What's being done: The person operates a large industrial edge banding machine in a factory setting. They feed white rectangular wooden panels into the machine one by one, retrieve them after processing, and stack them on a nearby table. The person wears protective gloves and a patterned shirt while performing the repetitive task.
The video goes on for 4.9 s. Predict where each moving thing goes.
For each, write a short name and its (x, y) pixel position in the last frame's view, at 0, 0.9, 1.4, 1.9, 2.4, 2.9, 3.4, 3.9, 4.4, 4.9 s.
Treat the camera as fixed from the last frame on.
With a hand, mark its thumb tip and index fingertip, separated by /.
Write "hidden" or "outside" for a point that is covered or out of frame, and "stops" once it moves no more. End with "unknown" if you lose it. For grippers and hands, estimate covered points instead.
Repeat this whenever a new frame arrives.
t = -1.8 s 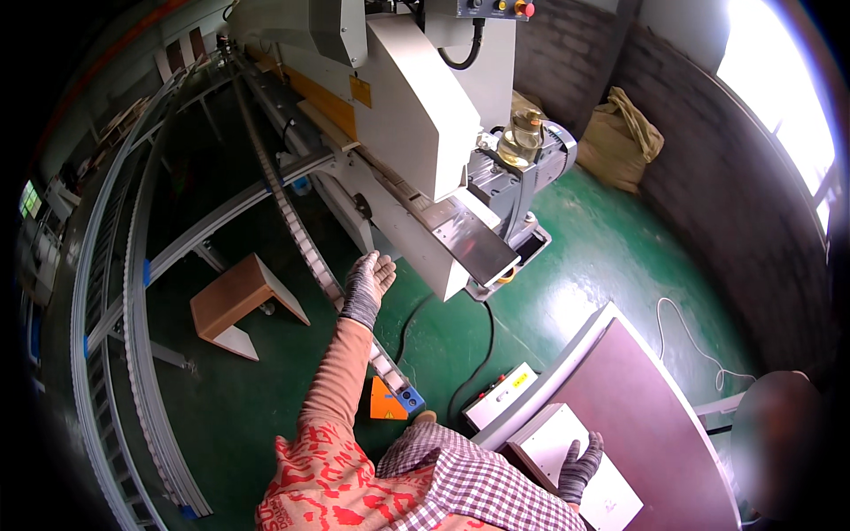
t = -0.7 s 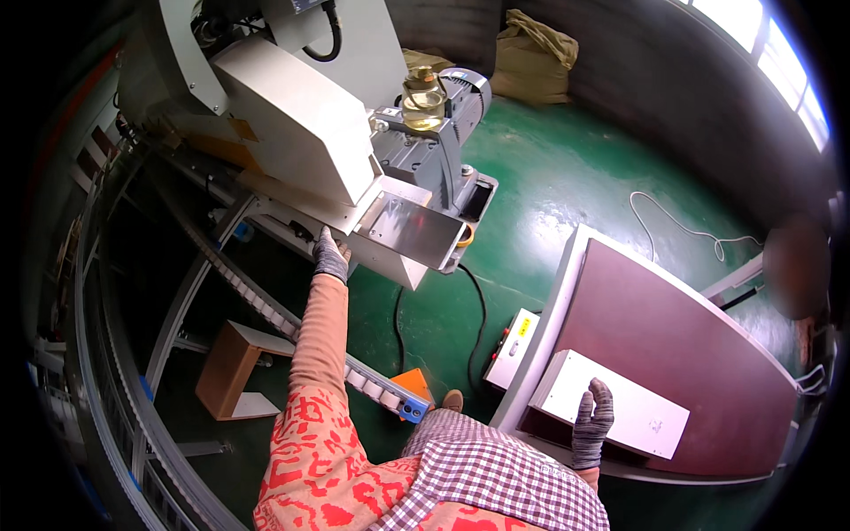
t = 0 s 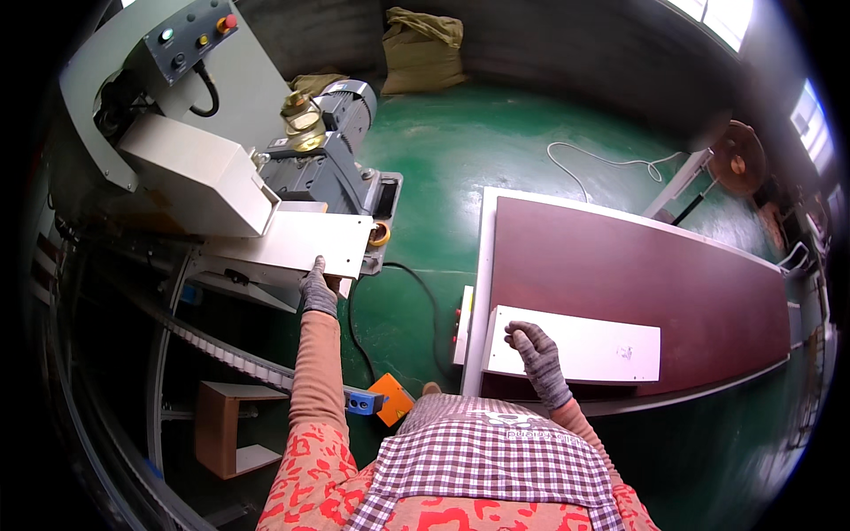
white rectangular wooden panel: (286, 242) (559, 340) (563, 344) (571, 342) (578, 338) stops
white rectangular wooden panel: hidden hidden hidden hidden hidden (121, 290) (121, 290) (195, 251) (257, 258) (534, 319)
left hand: (320, 255)/(321, 257) (451, 349)/(448, 344) (459, 342)/(438, 320) (502, 357)/(477, 335) (425, 321)/(418, 309) (264, 303)/(267, 300) (242, 273)/(257, 276) (273, 251)/(279, 261) (338, 258)/(338, 261) (406, 326)/(410, 322)
right hand: (517, 334)/(510, 325) (630, 353)/(632, 351) (651, 353)/(649, 351) (659, 341)/(658, 344) (574, 323)/(581, 304) (538, 330)/(540, 319) (531, 340)/(531, 333) (531, 345)/(530, 339) (492, 320)/(488, 307) (540, 332)/(538, 324)

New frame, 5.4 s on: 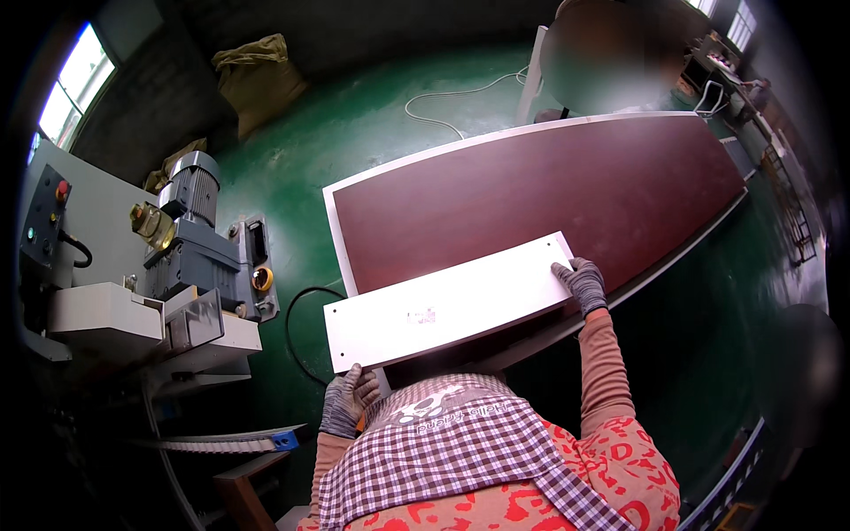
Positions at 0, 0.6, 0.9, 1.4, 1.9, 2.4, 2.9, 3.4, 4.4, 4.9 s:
white rectangular wooden panel: (449, 301) (464, 300) (470, 290) (477, 283) stops
white rectangular wooden panel: hidden hidden hidden hidden (84, 421) (84, 421) (84, 421) (84, 421) (151, 360) (242, 356)
left hand: (354, 366)/(357, 369) (383, 346)/(357, 334) (390, 338)/(367, 328) (249, 377)/(247, 369) (209, 409)/(209, 402) (188, 403)/(191, 396) (186, 398)/(189, 390) (181, 379)/(188, 375) (214, 328)/(217, 331) (302, 355)/(310, 346)
right hand: (554, 267)/(567, 261) (573, 260)/(576, 257) (573, 255)/(581, 242) (423, 296)/(416, 280) (417, 309)/(411, 290) (414, 312)/(411, 293) (411, 313)/(411, 293) (412, 315)/(409, 294) (359, 320)/(354, 308) (363, 310)/(368, 305)

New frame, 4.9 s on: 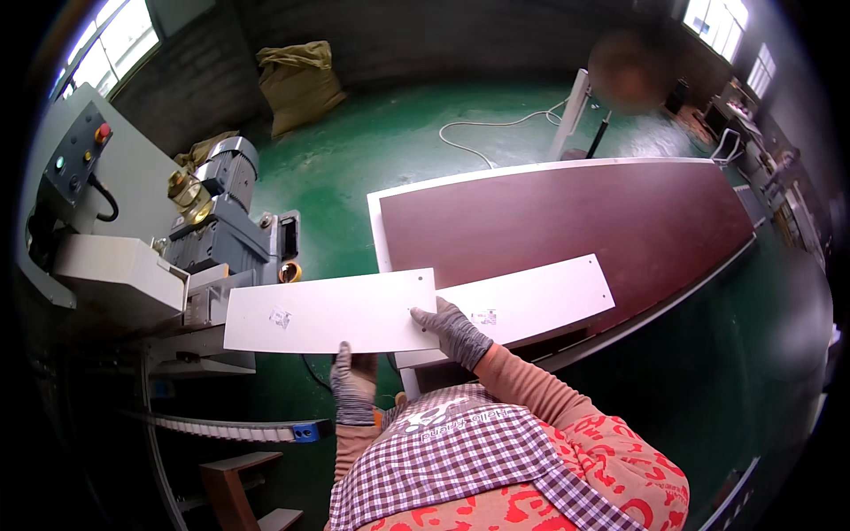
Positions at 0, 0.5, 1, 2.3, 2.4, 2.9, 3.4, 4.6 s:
white rectangular wooden panel: (332, 313) (495, 306) (494, 310) (507, 295) stops
white rectangular wooden panel: hidden hidden hidden hidden hidden (79, 379) (79, 379) (152, 321)
left hand: (339, 346)/(347, 339) (390, 356)/(385, 354) (446, 373)/(402, 321) (225, 384)/(224, 382) (215, 387)/(215, 384) (186, 372)/(191, 371) (188, 365)/(194, 363) (211, 319)/(219, 322)
right hand: (412, 308)/(412, 305) (581, 287)/(590, 285) (603, 282)/(610, 278) (500, 282)/(499, 266) (497, 284)/(496, 268) (497, 285)/(497, 270) (494, 281)/(493, 267) (488, 303)/(483, 289)

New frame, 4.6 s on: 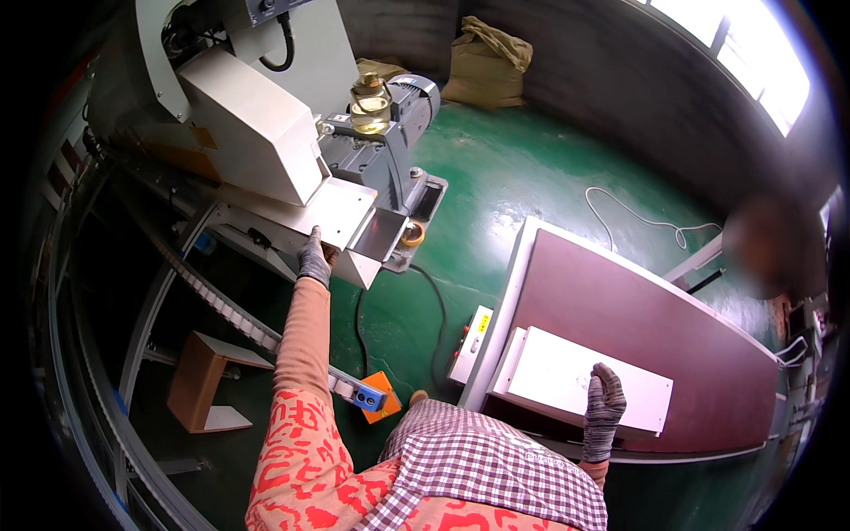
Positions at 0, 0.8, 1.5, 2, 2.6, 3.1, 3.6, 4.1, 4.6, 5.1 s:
white rectangular wooden panel: (300, 207) (708, 372) (677, 390) (710, 388) (674, 381) (599, 388) (563, 413) (570, 413) (589, 398) (575, 414)
stack of white wooden panels: (575, 396) (575, 396) (575, 396) (565, 410) (574, 405) (561, 402) (559, 389) (565, 390) (562, 403) (571, 392)
left hand: (316, 225)/(322, 233) (447, 341)/(452, 332) (468, 364)/(458, 376) (482, 334)/(480, 338) (484, 344)/(491, 354) (455, 373)/(455, 375) (438, 386)/(439, 390) (440, 386)/(441, 389) (452, 378)/(452, 383) (443, 393)/(449, 391)
right hand: (595, 380)/(598, 367) (543, 360)/(537, 352) (653, 406)/(663, 405) (661, 373)/(650, 371) (667, 415)/(648, 408) (702, 389)/(689, 378) (603, 369)/(582, 368) (635, 355)/(613, 364) (650, 363)/(629, 382) (669, 420)/(665, 415)

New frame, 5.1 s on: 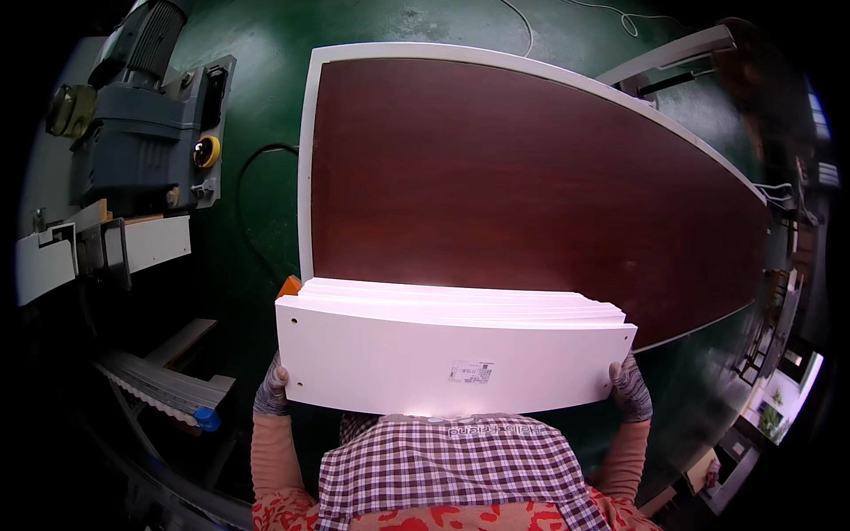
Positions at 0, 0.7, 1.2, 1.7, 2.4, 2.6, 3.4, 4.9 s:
white rectangular wooden panel: (456, 365) (450, 331) (508, 318) (641, 275) (729, 244) (737, 239) (762, 209) (754, 187)
stack of white wooden panels: (456, 315) (439, 372) (513, 380) (668, 316) (749, 278) (756, 269) (775, 236) (745, 205)
left hand: (278, 372)/(303, 340) (313, 355)/(337, 304) (371, 370)/(365, 306) (551, 318)/(537, 280) (717, 261)/(696, 247) (734, 255)/(715, 242) (763, 210)/(749, 203) (765, 225)/(756, 205)
right hand: (619, 360)/(622, 326) (602, 307)/(596, 290) (631, 293)/(616, 277) (704, 285)/(687, 265) (749, 254)/(739, 244) (754, 250)/(745, 241) (770, 224)/(765, 214) (774, 229)/(769, 220)

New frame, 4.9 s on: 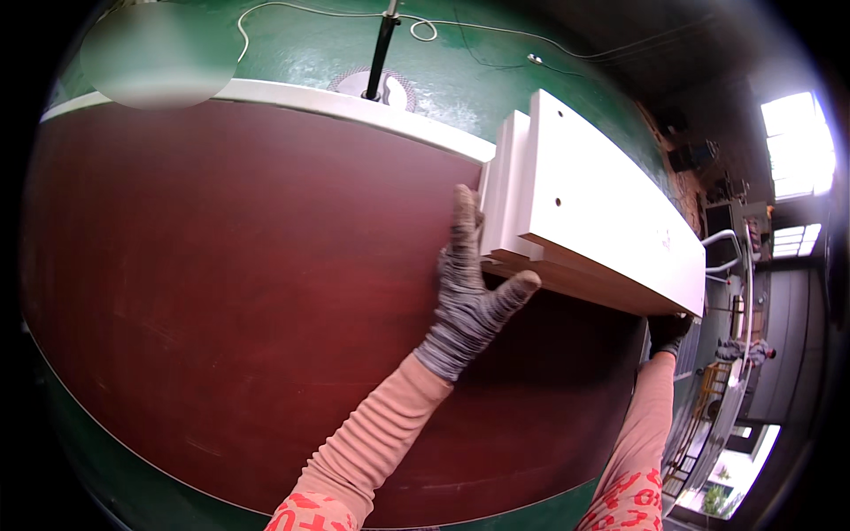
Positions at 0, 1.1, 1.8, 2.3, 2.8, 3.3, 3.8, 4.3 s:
white rectangular wooden panel: (631, 212) (601, 207) hidden hidden hidden hidden hidden hidden
stack of white wooden panels: (591, 252) (610, 307) (564, 400) hidden hidden hidden hidden hidden
left hand: (539, 277)/(472, 190) (444, 226)/(438, 198) (156, 482)/(158, 458) (58, 385)/(63, 375) (68, 399)/(71, 399) unknown
right hand: (690, 305)/(676, 285) (659, 302)/(655, 287) (279, 418)/(323, 418) (104, 275)/(125, 264) (36, 270)/(40, 242) (36, 275)/(40, 252) (37, 278)/(39, 254) (34, 271)/(39, 250)

